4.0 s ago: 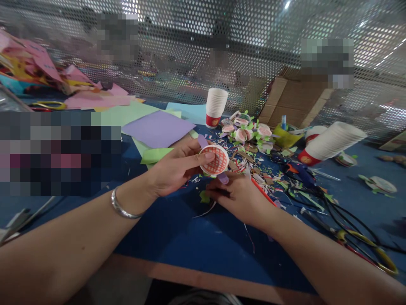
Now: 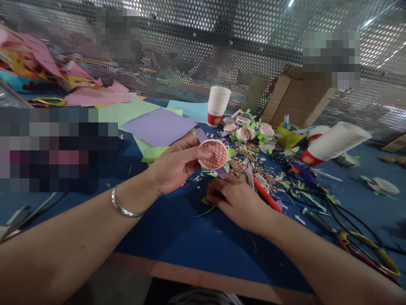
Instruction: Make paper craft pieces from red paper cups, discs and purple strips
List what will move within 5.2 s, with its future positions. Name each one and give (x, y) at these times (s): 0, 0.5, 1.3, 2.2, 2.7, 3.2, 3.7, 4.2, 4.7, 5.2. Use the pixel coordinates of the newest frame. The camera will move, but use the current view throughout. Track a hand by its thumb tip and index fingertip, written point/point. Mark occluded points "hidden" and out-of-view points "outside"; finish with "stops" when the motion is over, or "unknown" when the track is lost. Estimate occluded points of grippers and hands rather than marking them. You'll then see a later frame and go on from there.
paper turtle craft with red checked disc and purple strip: (213, 154) (210, 154) (212, 157) (214, 187) (214, 194) (213, 196) (212, 200) (213, 199) stops
small green paper piece: hidden hidden hidden (233, 182) (230, 190) (229, 191) hidden hidden hidden (232, 191)
left hand: (214, 152)/(215, 149) (213, 152)/(209, 150) (215, 155)/(213, 152) (222, 189)/(220, 181) (220, 197)/(222, 189) (221, 200)/(222, 192) (218, 205)/(222, 197) (220, 203)/(223, 194) (220, 206)/(223, 196) (220, 200)/(224, 190)
right hand: (210, 195)/(210, 198) (213, 192)/(207, 196) (211, 196)/(210, 201) (233, 183)/(243, 195) (229, 191)/(237, 200) (227, 192)/(235, 200) (225, 198)/(233, 204) stops

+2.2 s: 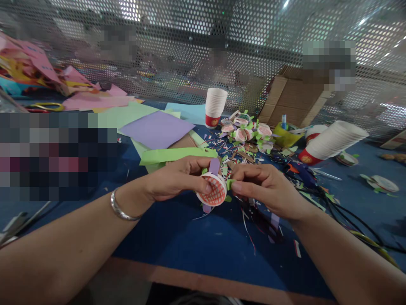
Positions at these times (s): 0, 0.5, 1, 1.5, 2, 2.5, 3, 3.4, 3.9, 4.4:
paper turtle craft with red checked disc and purple strip: (211, 189) (211, 196) (210, 198) (209, 203) (210, 202) (211, 202) (212, 200) (214, 194) (216, 181) (214, 163)
small green paper piece: (230, 184) (227, 192) (226, 193) hidden hidden hidden (229, 193) (232, 185) hidden hidden
left hand: (218, 192)/(217, 183) (217, 199)/(219, 191) (218, 203)/(219, 194) (215, 208)/(219, 200) (217, 206)/(220, 196) (217, 208)/(220, 198) (217, 203)/(221, 192) (219, 195)/(224, 184) (220, 183)/(219, 173) (220, 162)/(215, 161)
right hand: (230, 185)/(240, 197) (226, 193)/(234, 202) (224, 194)/(233, 202) (222, 201)/(231, 207) (226, 204)/(235, 207) (225, 203)/(235, 207) (224, 201)/(232, 207) (226, 204)/(230, 204) (229, 185)/(233, 191) (227, 174)/(233, 179)

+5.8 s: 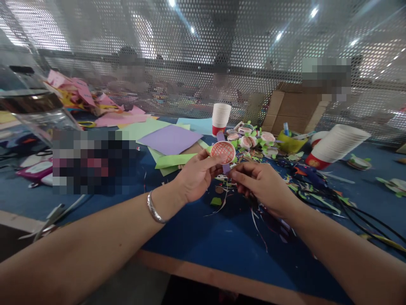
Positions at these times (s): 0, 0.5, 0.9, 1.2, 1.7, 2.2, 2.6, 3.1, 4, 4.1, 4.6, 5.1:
paper turtle craft with red checked disc and purple strip: (223, 152) (223, 154) (224, 156) (220, 154) (224, 156) (223, 156) (222, 154) (221, 154) (230, 160) stops
left hand: (230, 157)/(226, 152) (231, 157)/(225, 153) (232, 158)/(225, 154) (230, 155)/(222, 151) (232, 158)/(225, 155) (233, 156)/(224, 155) (232, 154)/(220, 152) (230, 153)/(219, 153) (237, 162)/(225, 158) (235, 162)/(225, 155) stops
right hand: (227, 175)/(230, 180) (228, 174)/(231, 180) (227, 175)/(230, 180) (228, 174)/(231, 181) (227, 175)/(230, 181) (226, 174)/(231, 181) (227, 173)/(232, 181) (232, 166)/(233, 174) (241, 160)/(241, 163) (242, 159)/(242, 163) (246, 154)/(244, 162) (245, 153)/(244, 165)

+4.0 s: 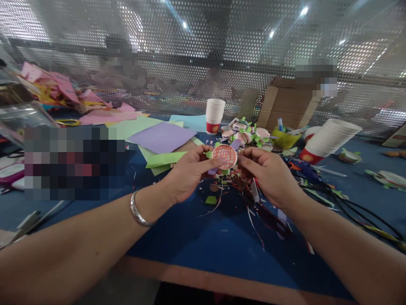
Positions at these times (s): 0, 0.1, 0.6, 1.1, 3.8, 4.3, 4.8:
long green paper strip: (173, 158) (173, 158) (173, 158) (173, 158) (173, 158) (173, 158) (187, 167)
left hand: (231, 159)/(218, 155) (229, 159)/(219, 152) (230, 157)/(219, 153) (228, 157)/(217, 151) (230, 171)/(218, 180) (197, 145)/(196, 146) unknown
right hand: (235, 157)/(236, 160) (236, 156)/(237, 160) (240, 150)/(238, 159) (239, 149)/(238, 162) unknown

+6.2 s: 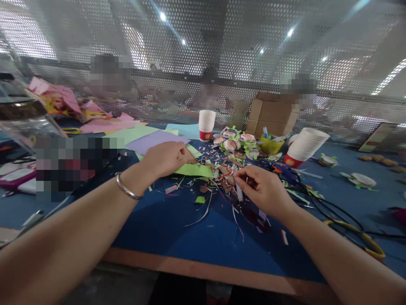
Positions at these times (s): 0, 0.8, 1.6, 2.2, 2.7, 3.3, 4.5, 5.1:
red and white paper cup: hidden hidden (209, 106) (221, 155) (220, 172) (237, 155) (233, 162) (233, 168)
red and white paper cup: hidden hidden (210, 114) (216, 168) (211, 184) (184, 171) (186, 176) hidden
left hand: (184, 157)/(184, 155) (205, 113)/(205, 115) (213, 109)/(209, 107) (220, 153)/(212, 151) (224, 191)/(214, 151) (196, 181)/(200, 145) (197, 178)/(201, 156) (230, 182)/(229, 146)
right hand: (236, 178)/(235, 182) (238, 176)/(237, 181) (236, 179)/(236, 183) (242, 174)/(237, 169) (232, 185)/(231, 185) (255, 166)/(254, 171) (253, 169)/(252, 171) (253, 170)/(250, 171)

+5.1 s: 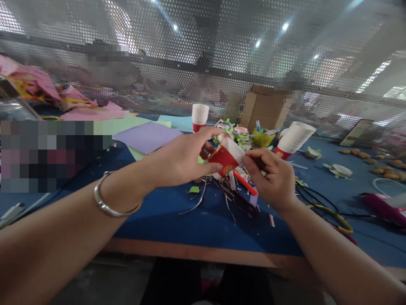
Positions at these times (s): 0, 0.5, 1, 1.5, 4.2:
red and white paper cup: (226, 158) (223, 151) (218, 136) (203, 110) (226, 144)
red-handled scissors: (330, 223) (330, 223) (320, 222) (321, 221) hidden
left hand: (224, 171)/(223, 137) (224, 164)/(225, 133) (212, 153)/(218, 122) (204, 120)/(200, 109) (227, 150)/(215, 139)
right hand: (245, 160)/(243, 161) (278, 164)/(275, 163) (322, 224)/(315, 219) (327, 226)/(324, 225) unknown

